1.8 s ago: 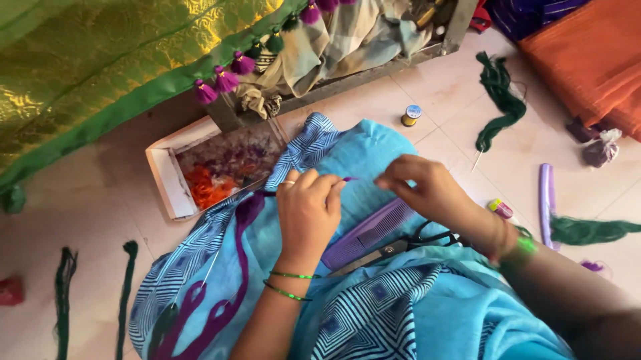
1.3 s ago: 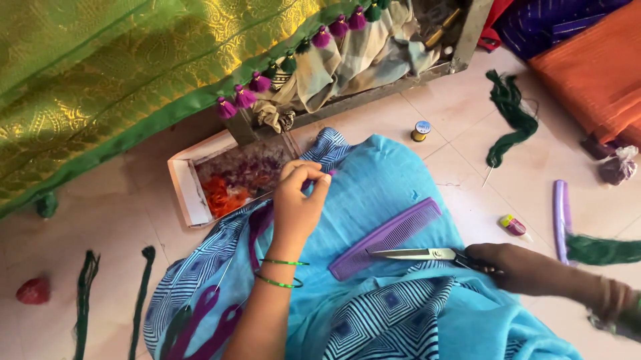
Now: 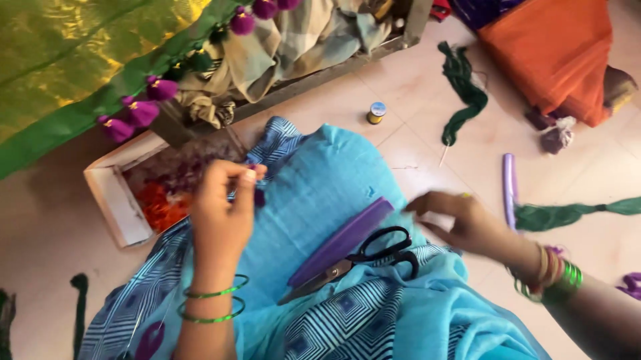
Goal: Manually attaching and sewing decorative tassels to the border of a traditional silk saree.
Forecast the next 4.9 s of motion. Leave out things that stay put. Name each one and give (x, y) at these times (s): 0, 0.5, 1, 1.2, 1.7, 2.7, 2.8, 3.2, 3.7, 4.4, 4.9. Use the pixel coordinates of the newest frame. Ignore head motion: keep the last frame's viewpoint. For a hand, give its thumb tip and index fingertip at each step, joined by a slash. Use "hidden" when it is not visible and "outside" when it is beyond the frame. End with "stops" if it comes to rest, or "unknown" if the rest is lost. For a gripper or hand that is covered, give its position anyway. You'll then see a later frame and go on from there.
purple thread bundle: (257, 195) (221, 234) (248, 292) (331, 254) (304, 249) (319, 249) (320, 250) (319, 245) (305, 249) (305, 242) (318, 154)
long sewing needle: (404, 167) hidden hidden hidden (271, 179) (269, 192) (269, 192) (285, 204) hidden hidden (280, 250)
left hand: (251, 171)/(248, 174) (400, 269)/(405, 260) (413, 309)/(415, 304) (302, 173)/(303, 166) (254, 176)/(256, 172) (262, 187)/(261, 184) (263, 188)/(263, 185) (271, 192)/(273, 190) (295, 203)/(293, 197) (304, 200)/(301, 194) (262, 222)/(254, 224)
right hand: (418, 224)/(412, 214) (393, 164)/(388, 156) (408, 118)/(402, 118) (382, 109)/(375, 107) (283, 185)/(280, 179) (277, 199)/(272, 191) (277, 198)/(272, 191) (279, 197)/(272, 180) (287, 197)/(284, 188) (359, 139)/(341, 131) (415, 48)/(406, 44)

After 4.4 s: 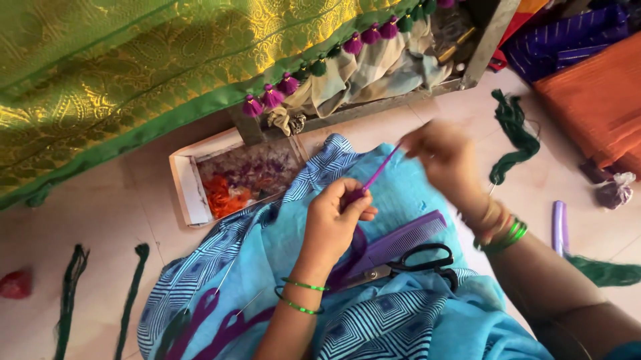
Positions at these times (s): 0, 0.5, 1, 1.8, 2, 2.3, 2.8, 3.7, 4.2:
purple thread bundle: (358, 240) (383, 162) (308, 178) (393, 95) (431, 92) (447, 93) (270, 175) (154, 354) (154, 354)
dark green thread bundle: (173, 333) (173, 333) (173, 333) (173, 333) (173, 333) (173, 333) (173, 333) (182, 287) (187, 263)
long sewing needle: hidden (353, 233) (341, 138) hidden hidden hidden (389, 88) hidden hidden
left hand: (367, 199)/(364, 193) (344, 202)/(336, 203) (322, 87)/(332, 102) (350, 156)/(350, 179) (343, 169)/(346, 195) (332, 170)/(348, 171) (155, 254)/(149, 251) (224, 286)/(207, 283) (214, 252)/(207, 251)
right hand: (424, 152)/(410, 142) (485, 78)/(477, 73) (343, 124)/(335, 118) outside outside outside (423, 56)/(420, 56) (348, 189)/(350, 184) (352, 174)/(348, 171)

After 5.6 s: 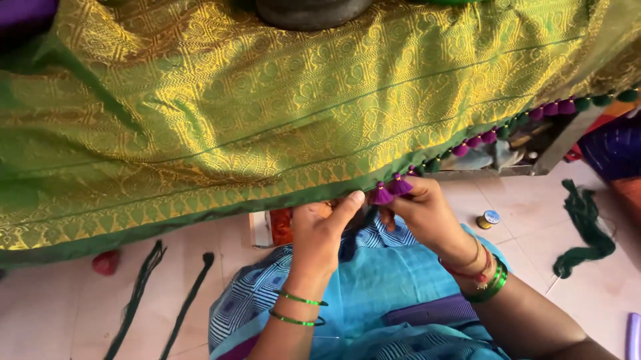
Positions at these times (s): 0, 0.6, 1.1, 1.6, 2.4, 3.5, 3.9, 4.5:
dark green thread bundle: (351, 235) (355, 233) (359, 231) (360, 223) (360, 207) (366, 208) (368, 208) (360, 201)
green and gold silk saree: (290, 115) (296, 116) (294, 118) (291, 116) (281, 125) stops
long sewing needle: hidden (355, 194) (362, 193) (369, 193) hidden (377, 167) (384, 165) hidden
left hand: (361, 195)/(357, 181) (361, 197)/(358, 184) (357, 171)/(361, 174) (351, 177)/(360, 188) (353, 169)/(368, 184) (359, 176)/(375, 187) (360, 179)/(369, 206) (349, 171)/(361, 174)
right hand: (381, 196)/(373, 199) (381, 193)/(373, 194) (372, 208)/(362, 205) (367, 202)/(371, 197) (384, 170)/(386, 167) (392, 144)/(393, 147) (394, 153)/(398, 155) (408, 118)/(416, 120)

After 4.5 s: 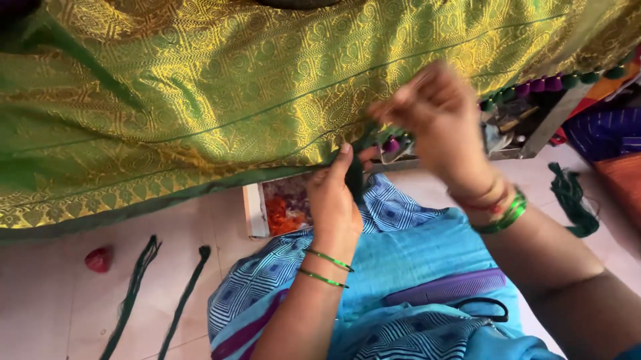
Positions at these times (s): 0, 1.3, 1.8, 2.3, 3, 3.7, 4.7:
purple comb: (445, 289) (445, 289) (445, 289) (445, 289) (445, 289) (428, 236) (423, 169)
dark green thread bundle: (357, 170) (356, 176) (372, 189) (367, 188) (355, 202) (345, 184) (345, 175)
green and gold silk saree: (280, 97) (280, 96) (286, 89) (298, 82) (283, 105) (281, 90) (279, 86)
left hand: (345, 147)/(356, 150) (351, 171)/(361, 179) outside/(5, 44) unknown
right hand: (401, 90)/(409, 91) (367, 158)/(355, 169) (370, 159)/(366, 172) (365, 165)/(365, 176) (356, 180)/(351, 190) (423, 250)/(400, 245) (387, 184)/(363, 174)

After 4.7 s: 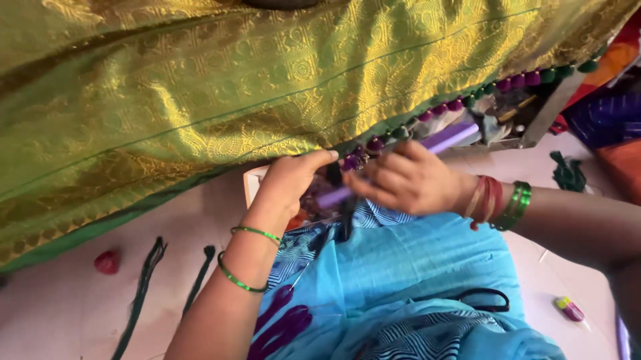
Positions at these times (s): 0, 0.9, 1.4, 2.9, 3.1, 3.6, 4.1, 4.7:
purple comb: (399, 165) (398, 224) (378, 270) stops
dark green thread bundle: (335, 175) (335, 178) (342, 184) (365, 206) (345, 216) (338, 192) (340, 199) (341, 198)
left hand: (333, 154)/(335, 156) (332, 155)/(338, 151) (343, 184)/(349, 186) (332, 178)/(336, 167) (332, 174)/(341, 165) (332, 184)/(338, 178) (334, 160)/(340, 163) (341, 167)/(346, 171)
right hand: (374, 182)/(349, 173) (389, 249)/(365, 242) (349, 156)/(345, 172) (385, 227)/(378, 243) (357, 248)/(353, 266) (341, 158)/(334, 171) (343, 169)/(338, 168) (347, 171)/(336, 168)

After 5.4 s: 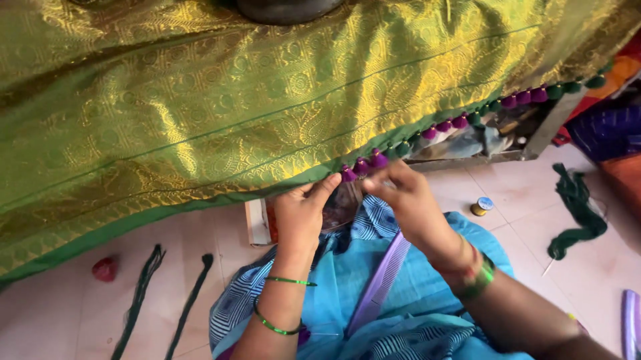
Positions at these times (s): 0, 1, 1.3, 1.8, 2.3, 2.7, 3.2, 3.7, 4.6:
dark green thread bundle: (339, 232) (339, 210) (354, 211) (346, 208) (341, 231) (335, 238) (337, 227) (341, 225) (326, 215)
green and gold silk saree: (270, 108) (265, 106) (262, 108) (260, 109) (259, 110) (253, 112) (250, 110) (256, 108) (232, 114)
left hand: (336, 177)/(333, 170) (337, 169)/(334, 170) (344, 175)/(351, 172) (339, 174)/(346, 176) (340, 186)/(348, 184) (340, 176)/(348, 179) (335, 175)/(344, 176) (343, 178)/(347, 186) (317, 182)/(314, 176)
right hand: (369, 184)/(368, 181) (573, 236)/(558, 240) (367, 202)/(362, 203) (528, 135)/(508, 153) (351, 226)/(322, 190) (352, 223)/(348, 195) (381, 213)/(371, 212) (364, 213)/(358, 203) (316, 169)/(308, 162)

